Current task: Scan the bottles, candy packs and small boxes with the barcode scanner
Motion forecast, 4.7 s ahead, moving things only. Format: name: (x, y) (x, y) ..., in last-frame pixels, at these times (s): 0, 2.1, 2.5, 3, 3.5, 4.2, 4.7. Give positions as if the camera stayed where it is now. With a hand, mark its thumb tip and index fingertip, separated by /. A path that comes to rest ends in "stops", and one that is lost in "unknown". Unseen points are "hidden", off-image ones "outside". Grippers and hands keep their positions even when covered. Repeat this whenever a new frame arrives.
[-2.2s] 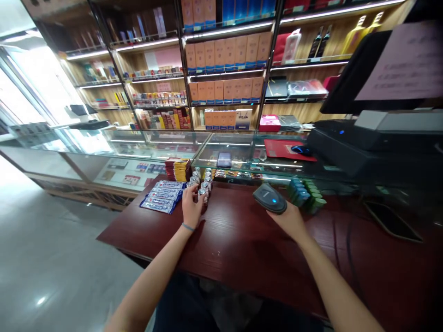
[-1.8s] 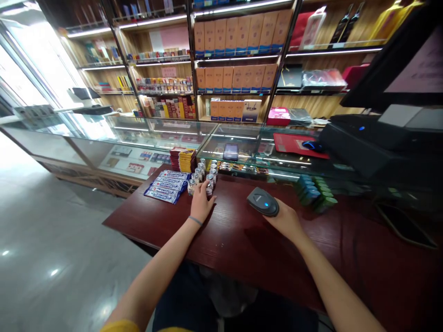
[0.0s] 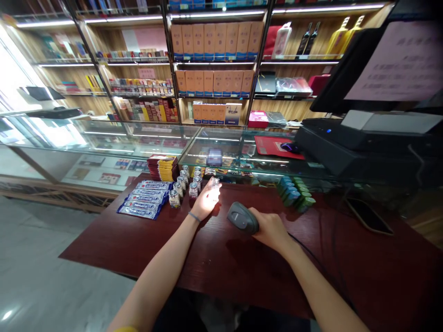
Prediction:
gray barcode scanner: (244, 219) hidden (331, 192) (289, 196) (260, 205) (244, 218) (246, 215)
small pink candy bottle: (215, 189) (274, 183) stops
small pink candy bottle: (194, 190) (194, 190) (194, 190) (194, 190) (195, 190) (212, 194) (212, 192)
left hand: (214, 189)/(214, 179) (276, 188)/(272, 179) (266, 188)/(259, 175) (205, 189)/(199, 180) (200, 196)/(193, 181) (209, 192)/(209, 183) (209, 193)/(205, 180)

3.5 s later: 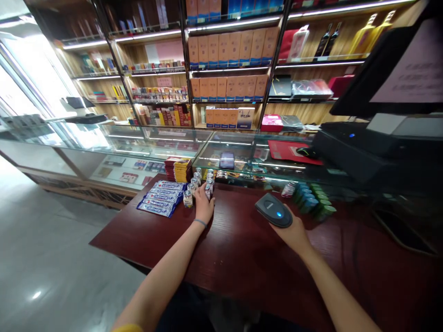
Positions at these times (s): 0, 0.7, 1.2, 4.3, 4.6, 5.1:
gray barcode scanner: (274, 210) (257, 222) (259, 220) (306, 201) (281, 208) (280, 210)
small pink candy bottle: (208, 192) (225, 196) (225, 194) hidden (292, 195) (292, 195)
small pink candy bottle: (210, 184) (210, 184) (210, 184) (210, 184) (211, 184) (216, 190)
left hand: (212, 198)/(206, 183) (222, 194)/(222, 185) (222, 195)/(219, 183) (222, 189)/(217, 176) (215, 190)/(210, 176) (218, 192)/(217, 182)
right hand: (270, 221)/(274, 206) (267, 233)/(261, 213) (268, 231)/(262, 213) (294, 208)/(301, 198) (276, 217)/(280, 205) (274, 218)/(277, 208)

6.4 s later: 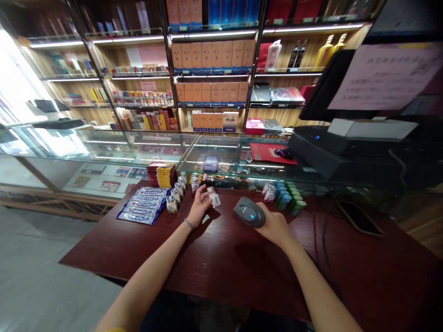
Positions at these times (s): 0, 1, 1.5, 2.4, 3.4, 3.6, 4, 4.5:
gray barcode scanner: (250, 213) (318, 195) (321, 195) (313, 195) (251, 207) (249, 208) (251, 209) (239, 220)
small pink candy bottle: (214, 197) (269, 199) (275, 199) stops
small pink candy bottle: (195, 185) (195, 185) (195, 185) (195, 185) (195, 185) (196, 185) (198, 189) (209, 199)
left hand: (213, 198)/(205, 186) (273, 206)/(270, 195) (279, 205)/(277, 194) (243, 195)/(237, 181) (204, 193)/(196, 178) (200, 189)/(195, 178) (202, 190)/(195, 180) (206, 199)/(206, 186)
right hand: (255, 221)/(253, 208) (304, 199)/(310, 195) (308, 199)/(315, 192) (297, 199)/(300, 207) (249, 216)/(250, 203) (249, 216)/(250, 204) (251, 216)/(250, 206) (249, 228)/(242, 212)

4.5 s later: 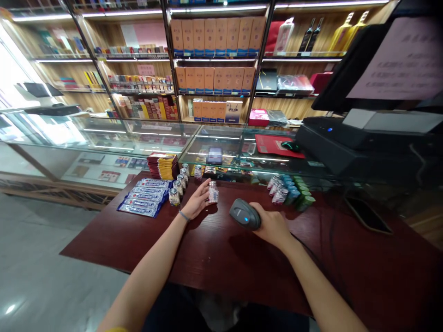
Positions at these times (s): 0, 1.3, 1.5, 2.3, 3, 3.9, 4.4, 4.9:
gray barcode scanner: (245, 215) (318, 191) (329, 191) (297, 191) (273, 190) (247, 190) (250, 198) (238, 209)
small pink candy bottle: (213, 193) (273, 198) (280, 201) (286, 203) hidden (285, 204) stops
small pink candy bottle: (198, 172) (198, 172) (198, 172) (198, 172) (198, 172) (200, 173) (208, 184) (209, 185)
left hand: (211, 193)/(210, 179) (278, 206)/(272, 192) (284, 209)/(279, 195) (291, 211)/(281, 189) (207, 183)/(197, 170) (204, 178)/(198, 167) (206, 184)/(203, 174) unknown
right hand: (255, 223)/(248, 207) (309, 198)/(312, 190) (318, 198)/(320, 192) unknown

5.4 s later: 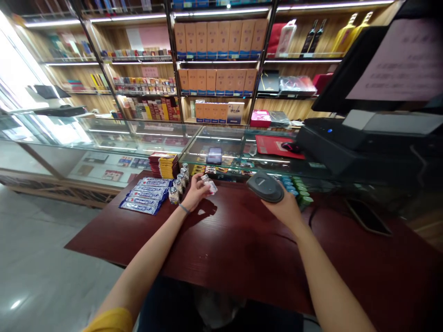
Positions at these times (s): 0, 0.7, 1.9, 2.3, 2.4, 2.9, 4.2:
gray barcode scanner: (266, 188) (331, 180) (332, 179) (267, 184) (251, 189) (228, 207) (229, 212)
small pink candy bottle: (210, 185) (278, 208) (287, 214) stops
small yellow candy bottle: (174, 196) (174, 196) (174, 196) (174, 196) (174, 196) (174, 194) (187, 197)
left hand: (210, 185)/(204, 175) (284, 215)/(276, 202) (252, 198)/(238, 179) (186, 189)/(170, 177) (183, 193)/(166, 180) (180, 197)/(169, 188) (184, 196)/(186, 186)
right hand: (262, 197)/(266, 185) (318, 189)/(323, 191) (315, 189)/(321, 197) (255, 196)/(256, 190) (247, 200)/(247, 191) (228, 215)/(226, 201) (234, 221)/(231, 207)

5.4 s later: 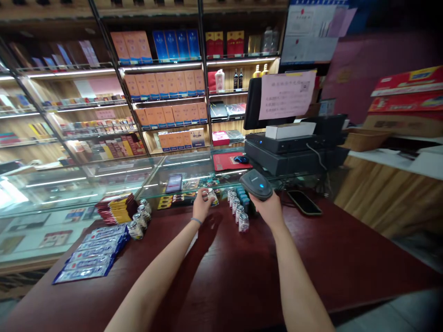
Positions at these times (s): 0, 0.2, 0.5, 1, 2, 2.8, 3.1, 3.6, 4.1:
gray barcode scanner: (256, 184) (258, 185) (259, 185) (260, 185) hidden (194, 229) (191, 233) (185, 252) (189, 238)
small yellow candy bottle: (213, 197) (218, 198) (221, 196) (223, 197) hidden (214, 200) stops
small yellow candy bottle: (136, 231) (136, 231) (136, 231) (136, 231) (136, 231) (133, 227) (143, 230) (148, 234) (143, 238)
left hand: (215, 198)/(209, 191) (220, 199)/(216, 192) (222, 199)/(220, 192) (225, 199)/(221, 190) (130, 226)/(120, 221) (139, 231)/(130, 222) (138, 230)/(137, 218) (145, 231)/(147, 218) (139, 234)/(143, 219)

